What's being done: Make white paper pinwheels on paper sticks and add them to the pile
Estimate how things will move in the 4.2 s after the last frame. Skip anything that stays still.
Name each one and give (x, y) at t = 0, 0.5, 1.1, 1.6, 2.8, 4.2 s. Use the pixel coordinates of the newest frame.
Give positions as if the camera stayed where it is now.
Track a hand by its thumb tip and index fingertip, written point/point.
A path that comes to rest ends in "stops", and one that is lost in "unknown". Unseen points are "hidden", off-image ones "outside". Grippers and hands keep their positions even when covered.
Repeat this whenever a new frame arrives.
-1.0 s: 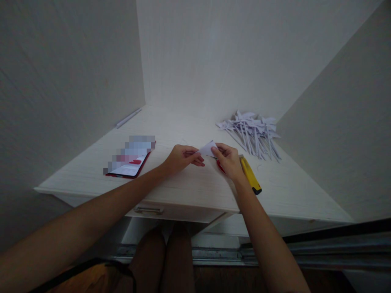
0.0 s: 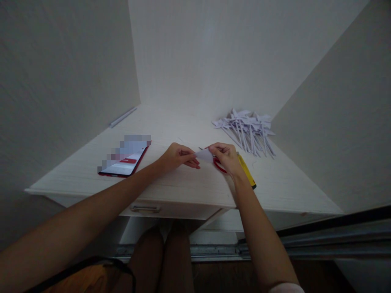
white paper square: (205, 155) (200, 153) (192, 156) (191, 156) (190, 180) (197, 177)
left hand: (200, 158)/(198, 162) (195, 154)/(194, 157) (183, 155)/(182, 158) (183, 162)/(181, 167) (171, 183)/(193, 183) (182, 186)/(198, 174)
right hand: (209, 147)/(206, 149) (203, 153)/(204, 161) (202, 165)/(211, 175) (195, 160)/(195, 165) (197, 182)/(192, 171) (203, 180)/(201, 174)

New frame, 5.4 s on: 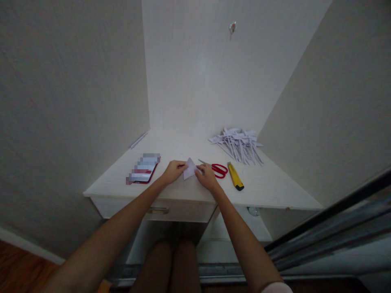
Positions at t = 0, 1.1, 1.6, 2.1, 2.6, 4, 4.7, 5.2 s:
white paper square: (189, 168) (191, 162) (189, 165) (190, 158) (187, 162) (186, 158) (188, 147) (191, 149)
red-handled scissors: (215, 168) (215, 168) (215, 168) (215, 168) (215, 168) hidden (200, 178) (200, 177)
left hand: (189, 168)/(190, 171) (192, 171)/(191, 165) (189, 166)/(191, 169) (180, 159)/(181, 160) (182, 161)/(185, 159) (182, 164)/(184, 149) (184, 154)/(187, 140) (186, 156)/(190, 141)
right hand: (196, 171)/(195, 168) (194, 168)/(192, 167) (195, 169)/(193, 169) (198, 169)/(197, 171) (196, 169)/(200, 155) unknown

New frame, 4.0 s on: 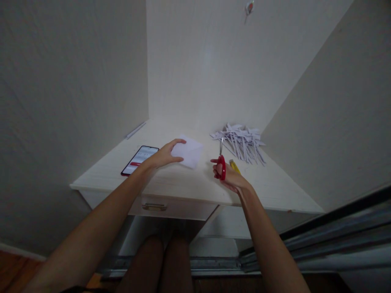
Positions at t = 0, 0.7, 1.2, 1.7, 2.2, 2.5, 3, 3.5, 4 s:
white paper square: (188, 152) (191, 140) (194, 142) stops
left hand: (183, 158)/(186, 142) (186, 148)/(190, 132) stops

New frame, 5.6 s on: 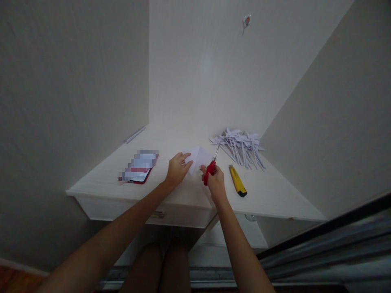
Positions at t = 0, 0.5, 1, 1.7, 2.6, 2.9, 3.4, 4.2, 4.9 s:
white paper square: (197, 161) (201, 163) (187, 155) (188, 146) (193, 145) stops
red-handled scissors: (213, 165) (216, 165) (218, 171) hidden (202, 176) stops
left hand: (193, 161)/(192, 154) (192, 166)/(194, 161) (182, 159)/(182, 154) (184, 156)/(184, 146) (189, 155)/(190, 146) stops
right hand: (202, 166)/(207, 168) (207, 168)/(210, 164) (211, 171)/(217, 173) unknown

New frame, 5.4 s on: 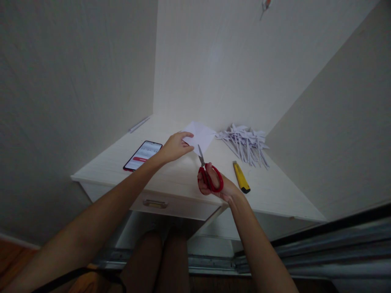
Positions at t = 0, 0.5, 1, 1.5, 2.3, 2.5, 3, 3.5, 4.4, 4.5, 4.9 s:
white paper square: (199, 137) (198, 137) (198, 137) (187, 140) (202, 162) (198, 162) (198, 165) (192, 149) (198, 139) stops
red-handled scissors: (206, 170) (206, 170) (205, 169) (214, 178) (217, 164) (217, 161) (216, 157) (222, 159) (211, 175) (210, 173) (210, 172)
left hand: (193, 148)/(195, 138) (193, 149)/(195, 138) (193, 148)/(194, 138) (185, 149)/(184, 140) (192, 156)/(195, 155) (192, 161)/(195, 158) (191, 164)/(193, 159) (187, 154)/(186, 146) (191, 145)/(190, 136) stops
right hand: (207, 162)/(201, 178) (206, 161)/(201, 178) (205, 161)/(201, 178) (211, 169)/(208, 186) unknown

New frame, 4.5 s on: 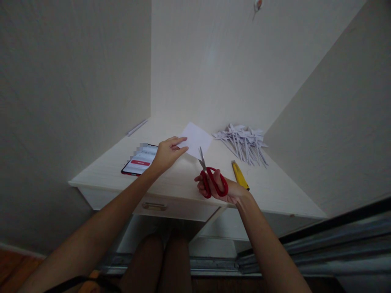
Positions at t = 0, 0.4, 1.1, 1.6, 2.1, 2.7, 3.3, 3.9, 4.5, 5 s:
right hand: (213, 169)/(198, 181) (214, 168)/(198, 181) (218, 168)/(199, 182) (220, 169)/(200, 181) (219, 167)/(199, 179) (219, 165)/(201, 179) (216, 165)/(203, 181) stops

